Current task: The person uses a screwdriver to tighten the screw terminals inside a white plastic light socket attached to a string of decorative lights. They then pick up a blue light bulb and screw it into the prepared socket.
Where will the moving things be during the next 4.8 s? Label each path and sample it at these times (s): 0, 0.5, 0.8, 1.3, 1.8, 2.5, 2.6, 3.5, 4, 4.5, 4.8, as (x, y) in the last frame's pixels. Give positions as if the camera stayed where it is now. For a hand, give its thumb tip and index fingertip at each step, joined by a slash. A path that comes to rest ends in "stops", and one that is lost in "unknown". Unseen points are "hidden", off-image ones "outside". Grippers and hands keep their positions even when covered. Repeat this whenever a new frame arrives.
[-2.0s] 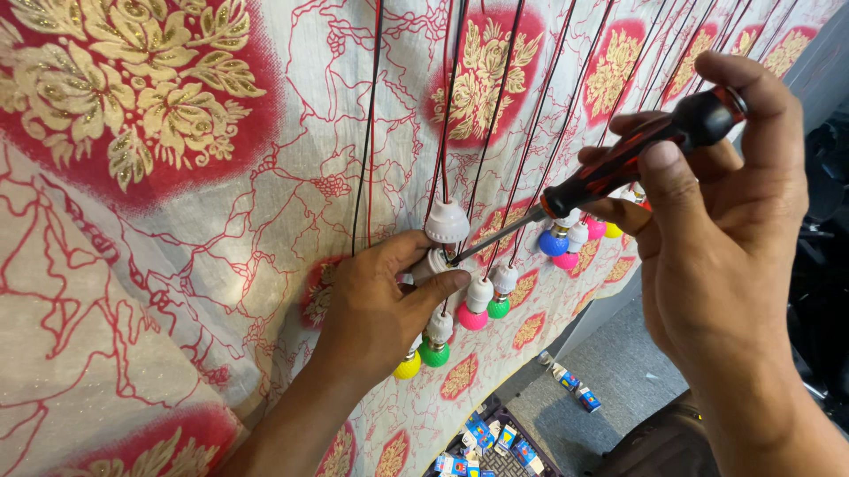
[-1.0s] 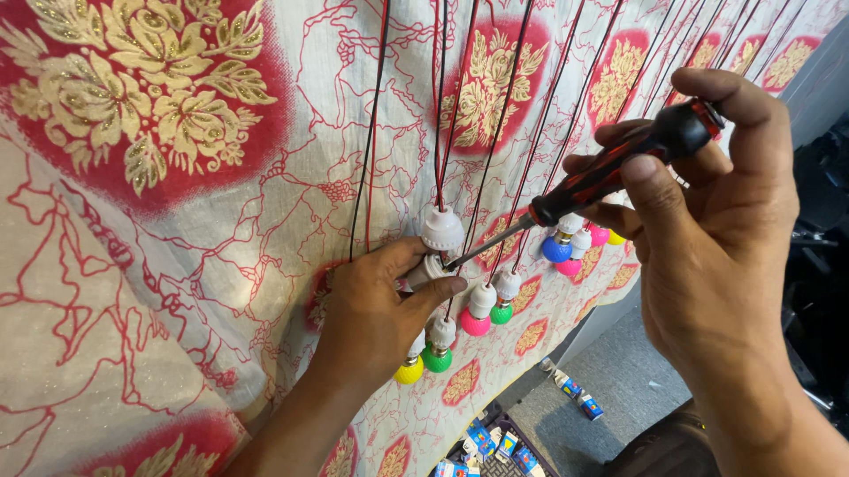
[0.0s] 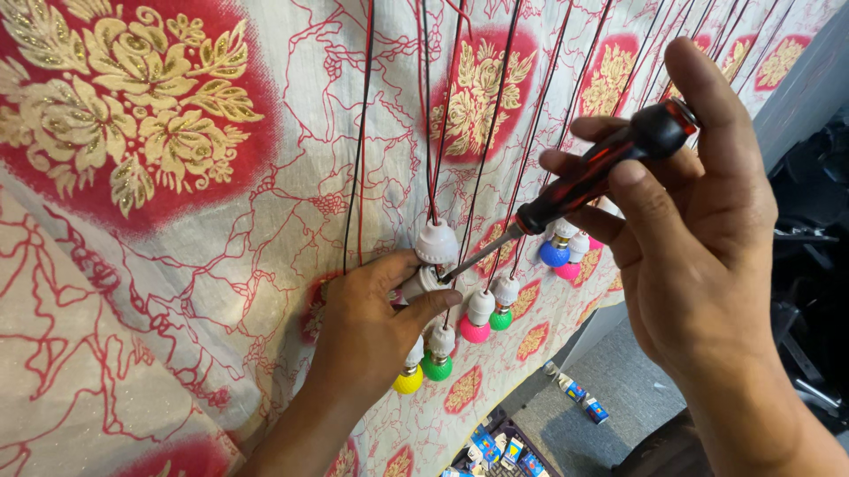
black and red screwdriver: (576, 189) (580, 189) (570, 188) (583, 189) (635, 192) (522, 356) (520, 359) (507, 366) (500, 365) (503, 366) (515, 366)
white plastic light socket: (428, 269) (429, 272) (426, 272) (430, 269) (431, 259) (447, 263) (447, 266) (455, 281) (456, 279) (461, 282) (457, 269)
left hand: (454, 299)/(439, 279) (452, 307)/(440, 287) (451, 303)/(441, 281) (456, 297)/(444, 275) (454, 287)/(445, 263) (462, 282)/(470, 273) (462, 285)/(464, 270) (458, 289)/(462, 279) (457, 288)/(454, 286) (466, 286)/(466, 280) (453, 269)/(461, 267)
right hand: (627, 174)/(688, 63) (647, 176)/(688, 71) (633, 173)/(670, 67) (625, 169)/(684, 50) (683, 135)/(737, 73) (477, 266)/(470, 272) (476, 270)/(467, 266) (476, 272)/(475, 286) (477, 271)/(473, 280) (480, 273)/(474, 289) (482, 273)/(474, 276)

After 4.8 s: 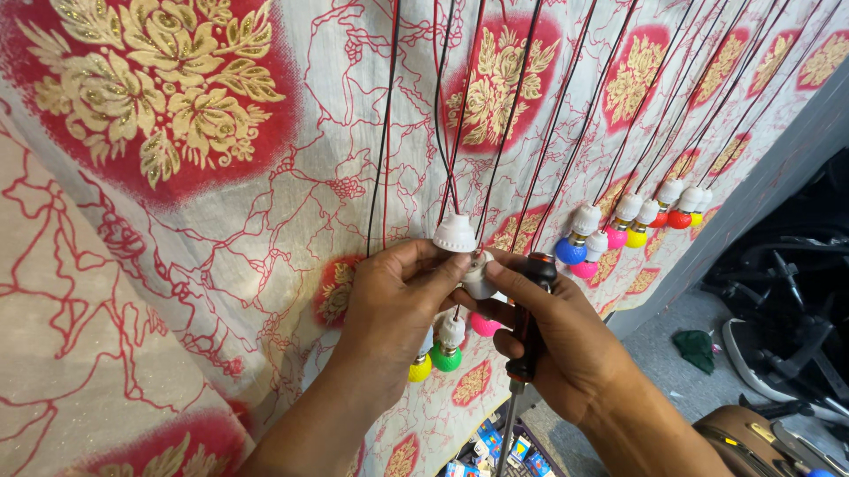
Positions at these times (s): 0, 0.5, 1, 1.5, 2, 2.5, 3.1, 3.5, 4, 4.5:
black and red screwdriver: (523, 360) (541, 360) (561, 351) (570, 342) (597, 336) (608, 350) (623, 368) (628, 365) (610, 364) (612, 357)
white plastic light socket: (468, 260) (483, 262) (507, 256) (524, 252) (540, 239) (549, 253) (556, 266) (565, 254) (566, 248) (560, 241)
left hand: (464, 260)/(472, 259) (478, 248)/(483, 244) (511, 254)/(506, 243) (534, 262)/(521, 243) (537, 252)/(537, 238) (557, 261)/(550, 251) (569, 273)/(557, 262) (582, 263)/(571, 253) (587, 255)/(577, 240) (572, 246)/(564, 234)
right hand: (493, 265)/(485, 268) (509, 257)/(491, 264) (530, 251)/(515, 260) (553, 248)/(543, 255) (559, 249)/(539, 242) (579, 232)/(560, 294) (608, 257)/(567, 276) (601, 265)/(575, 248) (599, 246)/(554, 278) (583, 260)/(563, 251)

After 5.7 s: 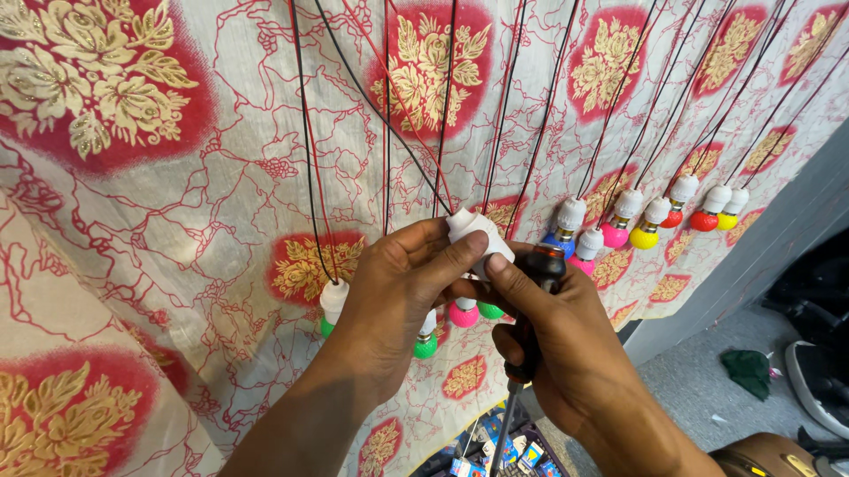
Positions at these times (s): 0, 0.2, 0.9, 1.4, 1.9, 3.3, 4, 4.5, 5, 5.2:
black and red screwdriver: (520, 362) (516, 363) (500, 344) (494, 341) (510, 247) (450, 219) (445, 222) (433, 229) (474, 240) (491, 221)
white plastic light socket: (480, 241) (478, 243) (461, 238) (454, 239) (434, 185) (391, 180) (380, 186) (380, 191) (384, 195) (365, 191)
left hand: (480, 242)/(491, 245) (474, 241)/(487, 244) (447, 227)/(465, 232) (438, 229)/(470, 240) (392, 189)/(426, 193) (359, 195)/(384, 185) (344, 191)/(381, 190) (348, 182)/(375, 201) (345, 187)/(379, 195) (327, 178)/(366, 185)
right hand: (496, 255)/(480, 259) (494, 250)/(488, 274) (460, 262)/(462, 232) (460, 253)/(454, 237) (435, 210)/(459, 175) (385, 212)/(400, 197) (387, 217)/(390, 190) (376, 222)/(383, 190) (445, 168)/(452, 160) (524, 141)/(519, 118)

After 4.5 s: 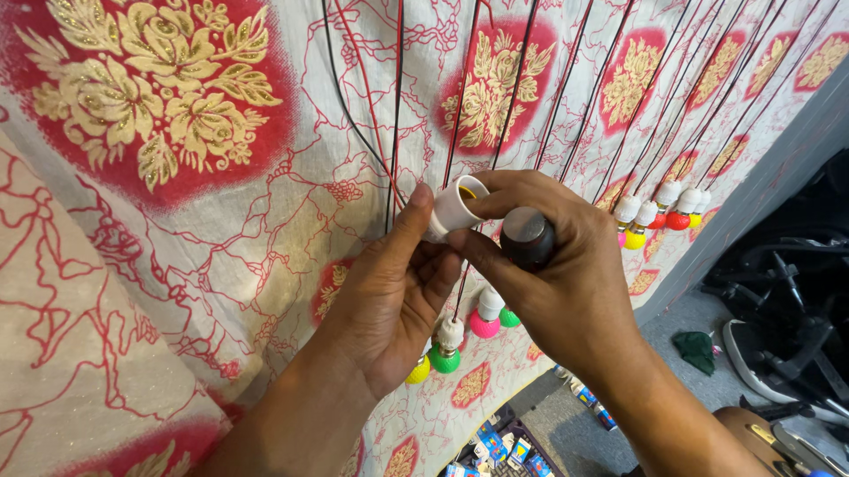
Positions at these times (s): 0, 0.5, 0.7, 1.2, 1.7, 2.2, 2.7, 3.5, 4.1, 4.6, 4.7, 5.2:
black and red screwdriver: (528, 245) (573, 255) (591, 235) (684, 131) (639, 146) (633, 148) (637, 141) (630, 157) (580, 212) (588, 230) stops
white plastic light socket: (455, 208) (454, 211) (434, 207) (440, 220) (446, 222) (449, 221) (444, 213) (437, 221) (419, 239) stops
left hand: (415, 198)/(437, 217) (416, 205)/(445, 210) (397, 195)/(432, 201) (400, 211)/(440, 215) (408, 214)/(447, 217) (412, 217)/(451, 218) (408, 209)/(441, 213) (406, 212)/(435, 214) (389, 220)/(422, 235) (382, 219)/(418, 230) stops
right hand: (461, 240)/(469, 207) (543, 183)/(538, 174) (642, 157)/(617, 133) (844, 110)/(767, 101) (735, 115)/(752, 98) (730, 120)/(748, 87) (686, 124)/(735, 71) (663, 134)/(753, 64) (621, 207)/(685, 135) (630, 224)/(698, 165) (626, 222)/(694, 163) (622, 224)/(701, 158)

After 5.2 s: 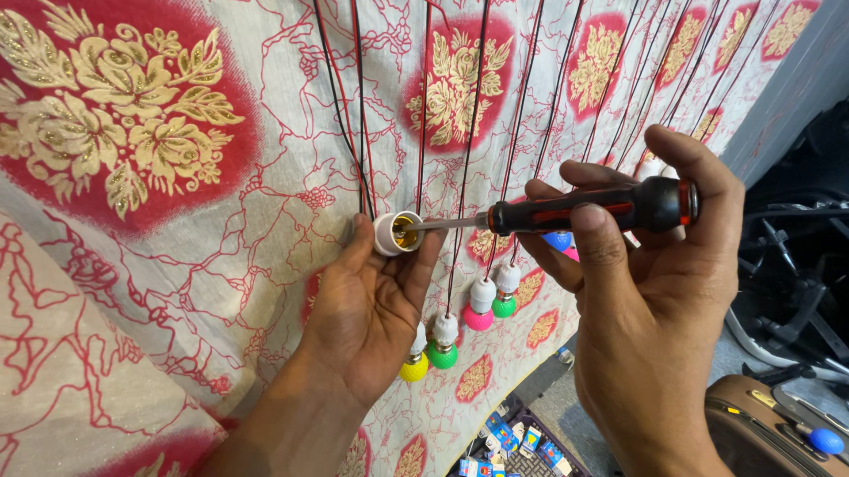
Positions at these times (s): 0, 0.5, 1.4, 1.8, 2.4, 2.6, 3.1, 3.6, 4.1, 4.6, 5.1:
black and red screwdriver: (550, 215) (553, 215) (551, 209) (548, 196) (545, 207) (546, 211) (562, 211) (554, 214) (553, 220) (550, 212) (544, 214)
right hand: (586, 207)/(656, 137) (571, 221)/(664, 144) (576, 198)/(651, 108) (597, 200)/(671, 105) (600, 187)/(653, 99) (586, 203)/(649, 128) (607, 189)/(665, 133) (594, 193)/(649, 128) (580, 214)/(635, 157) (571, 206)/(643, 114) (566, 202)/(643, 126)

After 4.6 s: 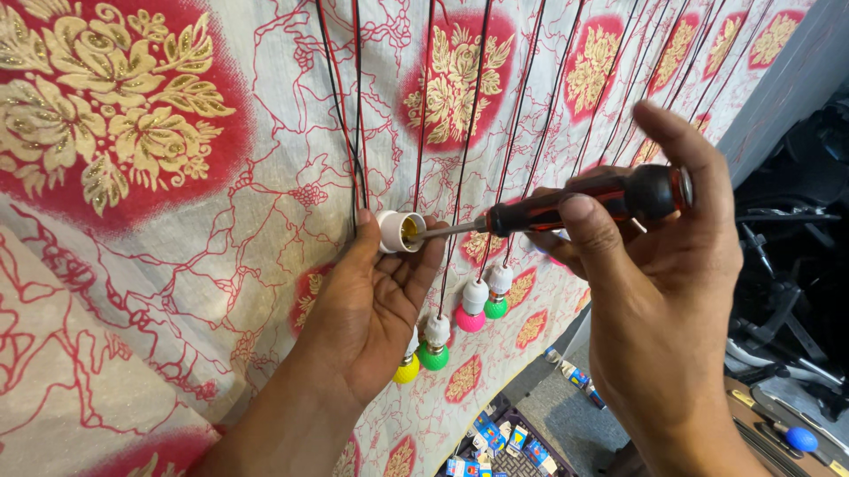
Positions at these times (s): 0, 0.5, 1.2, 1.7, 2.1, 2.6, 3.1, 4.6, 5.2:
black and red screwdriver: (549, 212) (543, 214) (547, 206) (532, 201) (540, 215) (527, 222) (533, 222) (589, 250) (527, 320)
white plastic light socket: (399, 232) (392, 227) (390, 230) (387, 231) (388, 233) (389, 234) (394, 236) (393, 252) (404, 284)
left hand: (362, 215)/(395, 225) (353, 211)/(392, 221) (352, 218)/(382, 227) (350, 218)/(381, 228) (348, 219)/(384, 228) (350, 221)/(387, 228) (356, 221)/(395, 230) (384, 225)/(407, 233) (378, 265)/(416, 275)
right hand: (570, 207)/(642, 115) (565, 202)/(642, 127) (573, 198)/(646, 139) (553, 202)/(646, 103) (573, 191)/(638, 133) (547, 217)/(595, 151) (533, 227)/(609, 152) (675, 204)/(645, 207) (580, 278)/(572, 275)

